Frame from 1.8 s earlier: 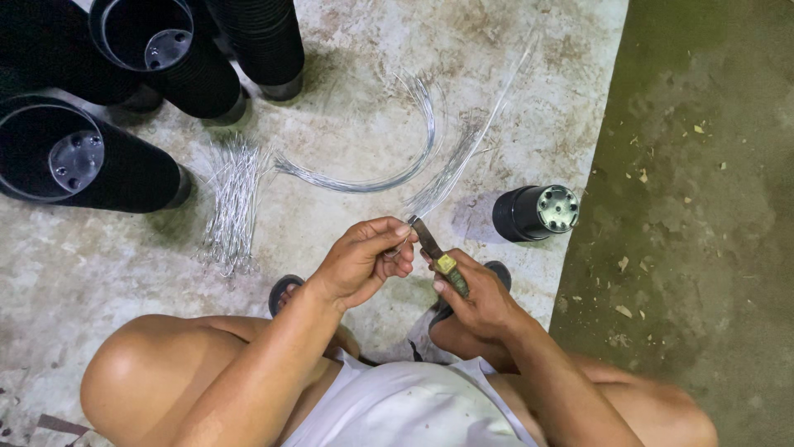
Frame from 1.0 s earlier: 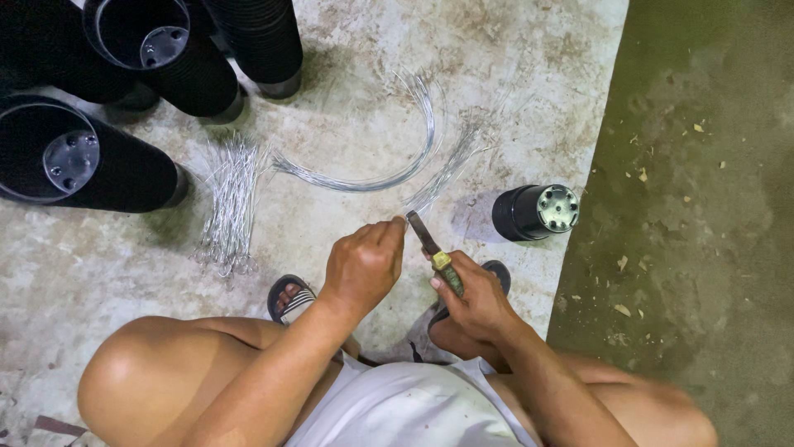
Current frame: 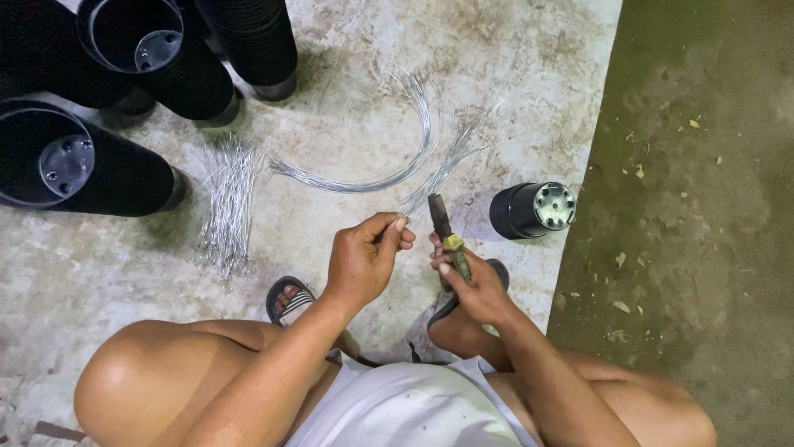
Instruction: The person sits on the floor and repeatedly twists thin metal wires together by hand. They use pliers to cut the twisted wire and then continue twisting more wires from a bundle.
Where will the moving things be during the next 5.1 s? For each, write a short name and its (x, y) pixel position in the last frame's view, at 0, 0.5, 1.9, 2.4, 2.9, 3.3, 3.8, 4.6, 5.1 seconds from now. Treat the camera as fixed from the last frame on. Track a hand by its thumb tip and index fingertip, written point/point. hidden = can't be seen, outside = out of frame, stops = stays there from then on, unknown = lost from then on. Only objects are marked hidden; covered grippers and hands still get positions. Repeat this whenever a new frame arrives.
pliers with yellow-green and pink handles: (450, 241) (508, 208) (557, 215) stops
thin silver wire: (457, 155) (482, 155) (444, 159) (456, 170) (473, 196) (450, 198) (444, 206) (238, 210) hidden
left hand: (400, 225)/(407, 221) (409, 228)/(412, 217) (409, 239)/(417, 227) (402, 240)/(408, 231) (411, 248)/(413, 243) (403, 254)/(405, 257) (402, 256)/(400, 260) (411, 263)/(406, 228) (414, 269)/(413, 260)
right hand: (443, 268)/(438, 256) (495, 231)/(505, 232) (418, 236)/(413, 238) (421, 235)/(416, 238) (426, 229)/(414, 233) (417, 234)/(409, 237) (429, 222)/(424, 221) (282, 277)/(285, 259) (390, 201)/(391, 199)

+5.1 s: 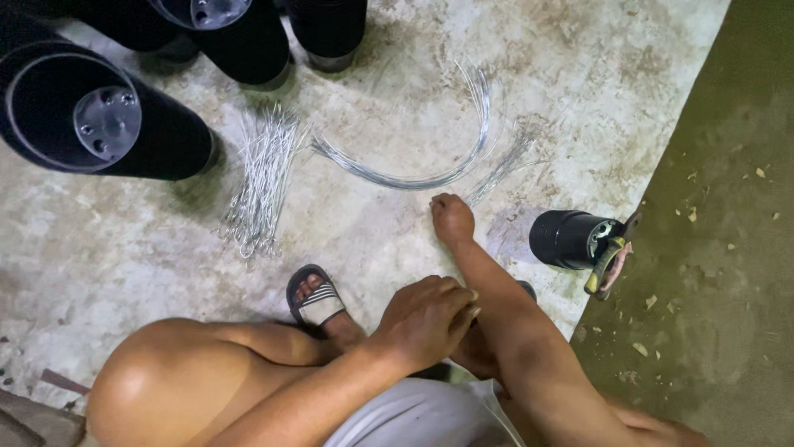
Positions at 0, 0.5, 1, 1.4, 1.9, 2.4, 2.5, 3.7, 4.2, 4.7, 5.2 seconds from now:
thin silver wire: hidden (437, 185) (456, 188) (428, 256) (488, 306) (471, 293) (469, 290) (393, 315) (387, 316) (404, 309) (434, 273)
left hand: (475, 311)/(473, 299) (474, 296)/(474, 281) (434, 234)/(437, 231) (357, 189)/(364, 171) (379, 188)/(386, 167) (444, 215)/(455, 199) (441, 216)/(453, 204) (501, 269)/(506, 256) (502, 277)/(507, 264) (490, 262)/(495, 257) (421, 196)/(432, 189)
right hand: (434, 204)/(434, 202) (434, 191)/(428, 186) (464, 202)/(453, 184) (519, 307)/(505, 280) (618, 300)/(634, 291) (514, 305)/(514, 280) (513, 302)/(516, 277) (511, 266)/(531, 242) (515, 266)/(527, 251) (504, 258)/(512, 243) (437, 305)/(450, 287)

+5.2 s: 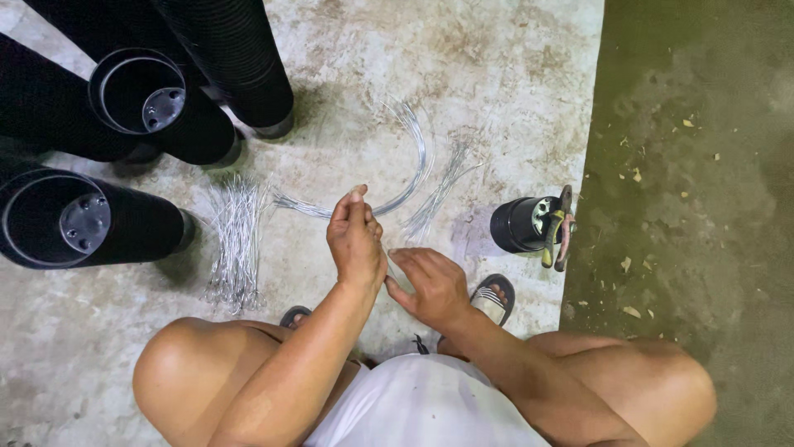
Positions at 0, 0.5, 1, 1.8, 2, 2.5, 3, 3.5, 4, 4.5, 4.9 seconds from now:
thin silver wire: (383, 252) (379, 256) (396, 240) (408, 241) (406, 241) (397, 214) (398, 236) (392, 229) (381, 220) (383, 214) (389, 212)
left hand: (357, 195)/(367, 188) (344, 192)/(353, 188) (324, 187)/(331, 181) (323, 184)/(331, 180) (322, 185)/(329, 179) (432, 240)/(425, 227) (452, 269)/(448, 262) (446, 258)/(447, 258) (446, 259)/(446, 261) (446, 265)/(446, 269) (444, 270)/(434, 276)
right hand: (392, 277)/(395, 255) (390, 259)/(393, 255) (456, 262)/(461, 255) (484, 268)/(485, 260) (481, 268)/(482, 262) (471, 253)/(470, 254) (458, 269)/(456, 269) (462, 263)/(453, 263) (458, 265)/(454, 269) (452, 267)/(448, 270) (455, 274)/(451, 274)

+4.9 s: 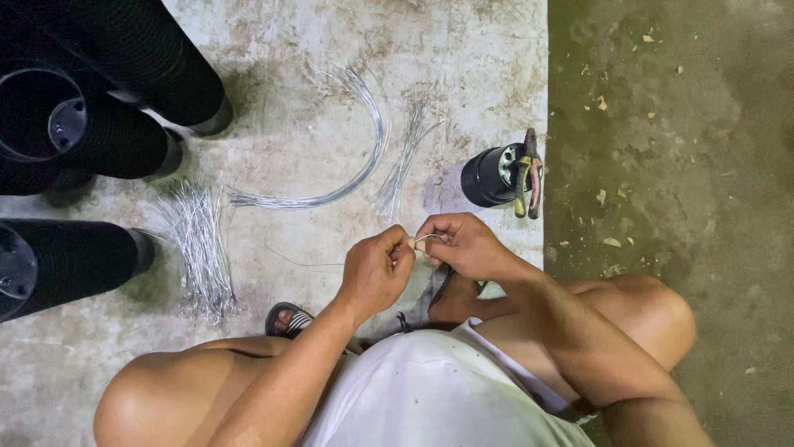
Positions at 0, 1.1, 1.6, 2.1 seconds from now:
thin silver wire: (341, 194) (355, 185) (369, 188) (352, 182)
left hand: (408, 246)/(399, 254) (418, 260)/(408, 266) (413, 256)/(413, 273) (417, 268)/(409, 269)
right hand: (423, 247)/(419, 247) (432, 257)/(429, 263) (433, 281)/(423, 255) (431, 261)/(430, 269)

